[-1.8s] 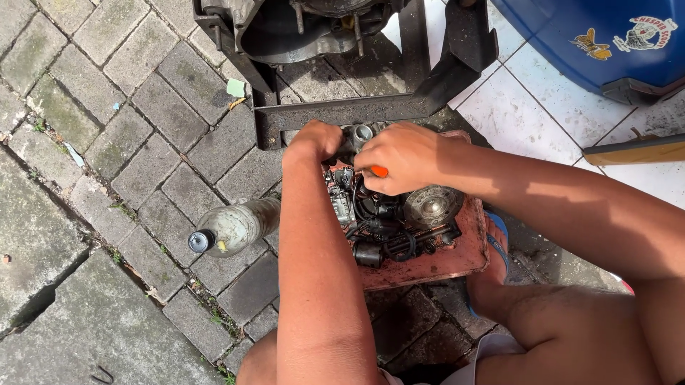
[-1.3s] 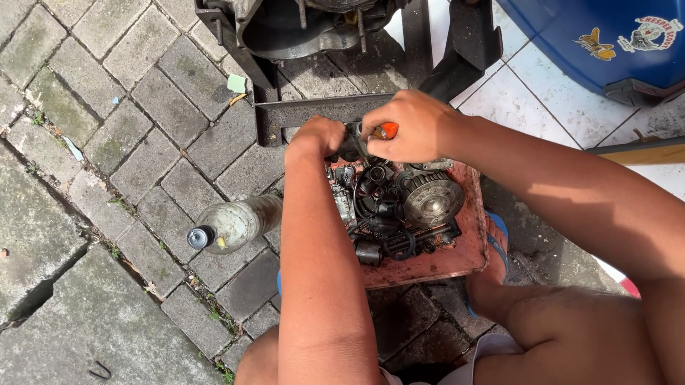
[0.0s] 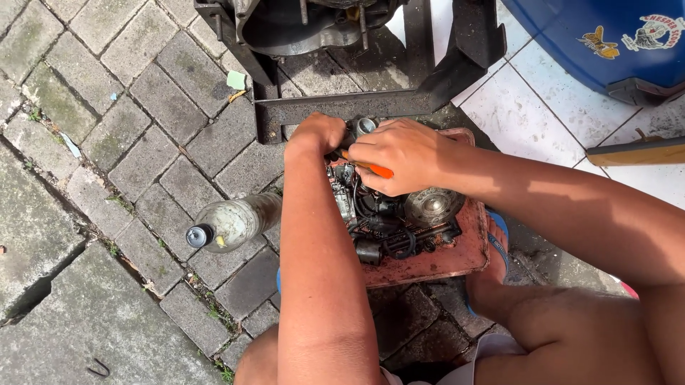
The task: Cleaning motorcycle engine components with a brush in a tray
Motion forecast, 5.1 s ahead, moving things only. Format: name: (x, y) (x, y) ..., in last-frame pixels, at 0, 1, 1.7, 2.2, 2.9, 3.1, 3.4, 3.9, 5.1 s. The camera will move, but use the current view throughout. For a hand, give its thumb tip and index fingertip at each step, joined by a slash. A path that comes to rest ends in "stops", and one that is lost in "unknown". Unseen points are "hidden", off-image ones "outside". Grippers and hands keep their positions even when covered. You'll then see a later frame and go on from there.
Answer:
orange-handled paintbrush: (364, 165) (368, 164) (376, 145) (388, 136) (393, 134) (405, 131) (396, 128) (398, 129) (402, 135)
right hand: (364, 168)/(365, 167) (368, 169)/(361, 169) (372, 153)/(365, 153) (384, 149)/(386, 157) (388, 144)/(387, 146) (396, 136)/(392, 139) (393, 135)/(390, 137) (394, 139)/(389, 145) (400, 139)/(391, 139)

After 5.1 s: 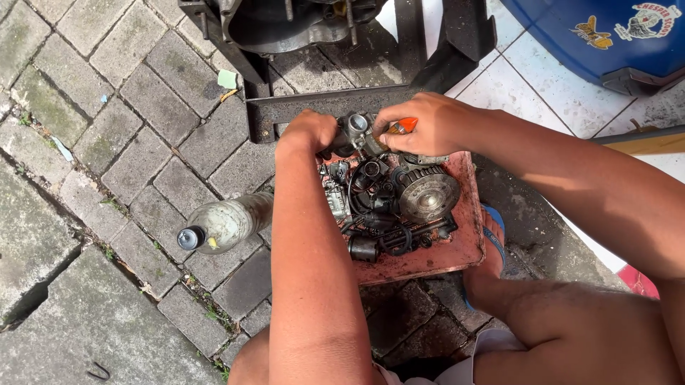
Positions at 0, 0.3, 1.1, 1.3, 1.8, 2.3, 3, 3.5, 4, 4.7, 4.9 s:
orange-handled paintbrush: (394, 130) (395, 146) (384, 169) (386, 161) (391, 160) (392, 125) (394, 116) (391, 116) (397, 111) (398, 119) (402, 128)
right hand: (392, 134)/(383, 135) (391, 152)/(379, 154) (394, 178)/(381, 174) (398, 168)/(382, 167) (394, 174)/(390, 173) (391, 134)/(374, 127) (394, 128)/(381, 127) (386, 132)/(377, 127) (394, 122)/(384, 118) (395, 132)/(388, 131) (398, 136)/(390, 143)

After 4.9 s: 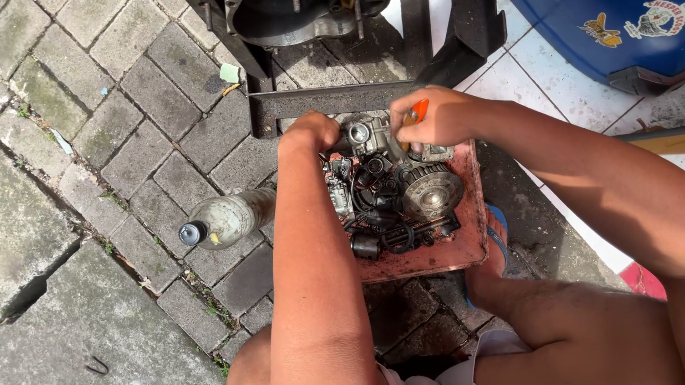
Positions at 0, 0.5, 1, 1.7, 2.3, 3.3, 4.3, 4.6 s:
orange-handled paintbrush: (408, 125) (408, 120) (403, 115) (408, 115) (401, 117) (405, 105) (412, 120) (410, 126)
right hand: (404, 133)/(395, 141) (405, 129)/(398, 132) (397, 124)/(388, 127) (410, 123)/(403, 128) (403, 130)/(394, 130) (393, 111)/(386, 108) (407, 133)/(396, 137) (403, 141)/(393, 141)

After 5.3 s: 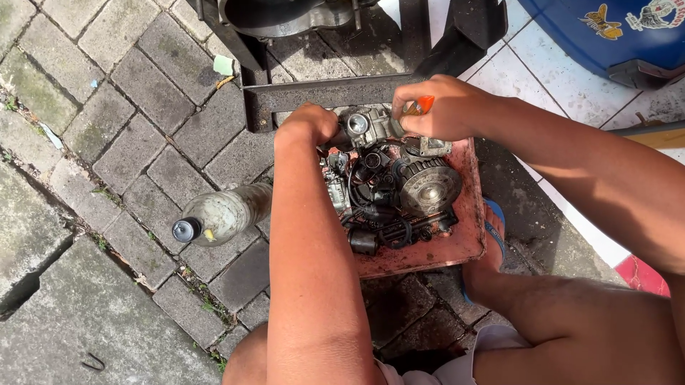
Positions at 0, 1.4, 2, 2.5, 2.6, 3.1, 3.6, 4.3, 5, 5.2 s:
orange-handled paintbrush: (411, 109) (408, 120) (413, 118) (410, 114) (411, 114) (409, 115) (408, 117) (407, 106) (406, 126) (402, 101)
left hand: (328, 124)/(323, 138) (331, 127)/(324, 140) (327, 120)/(321, 134) (331, 125)/(326, 138) (329, 127)/(324, 140) (330, 127)/(325, 140) (329, 127)/(324, 141) (322, 128)/(322, 127) stops
right hand: (412, 117)/(398, 120) (403, 134)/(391, 134) (409, 127)/(397, 129) (412, 128)/(398, 130) (411, 124)/(395, 123) (411, 124)/(395, 118) (410, 128)/(394, 123) (407, 115)/(394, 117) (402, 136)/(395, 148) (393, 108)/(386, 104)

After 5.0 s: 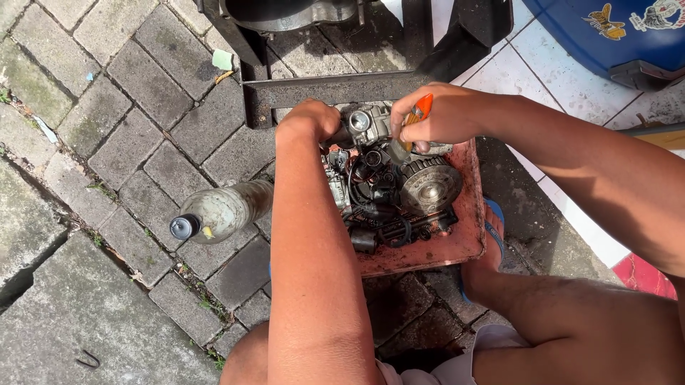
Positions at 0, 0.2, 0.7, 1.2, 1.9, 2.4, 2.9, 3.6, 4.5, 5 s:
orange-handled paintbrush: (410, 123) (406, 98) (403, 108) (401, 116) (402, 111) (402, 110) (411, 100) (402, 117) (417, 100) (406, 121)
left hand: (326, 122)/(323, 123) (326, 120)/(322, 120) (329, 119)/(323, 132) (326, 116)/(322, 129) (328, 124)/(332, 139) (332, 121)/(336, 137) (331, 124)/(336, 135) (330, 119)/(335, 136) (336, 120)/(340, 131) (325, 117)/(331, 131)
right hand: (406, 133)/(398, 145) (396, 105)/(389, 101) (396, 120)/(383, 117) (397, 125)/(383, 123) (397, 124)/(385, 126) (396, 120)/(386, 113) (401, 106)/(392, 108) (399, 125)/(390, 126) (414, 107)/(402, 111) (402, 129)/(392, 128)

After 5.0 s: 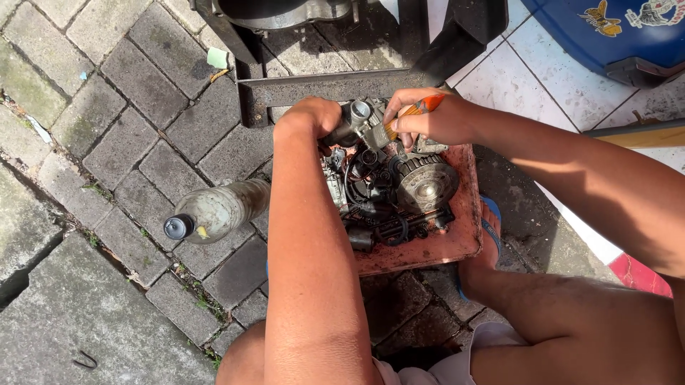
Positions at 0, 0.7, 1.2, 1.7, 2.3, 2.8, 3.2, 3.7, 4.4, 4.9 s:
orange-handled paintbrush: (402, 119) (399, 120) (405, 109) (403, 117) (402, 161) (393, 150) (396, 154) (394, 152) (395, 155) (402, 106)
right hand: (398, 127)/(388, 126) (397, 128)/(381, 122) (401, 118)/(389, 114) (402, 128)/(393, 126) (401, 168)/(389, 161) (386, 155)/(389, 150) (391, 155)/(385, 149) (389, 156)/(388, 152) (390, 156)/(378, 148) (393, 110)/(390, 105)

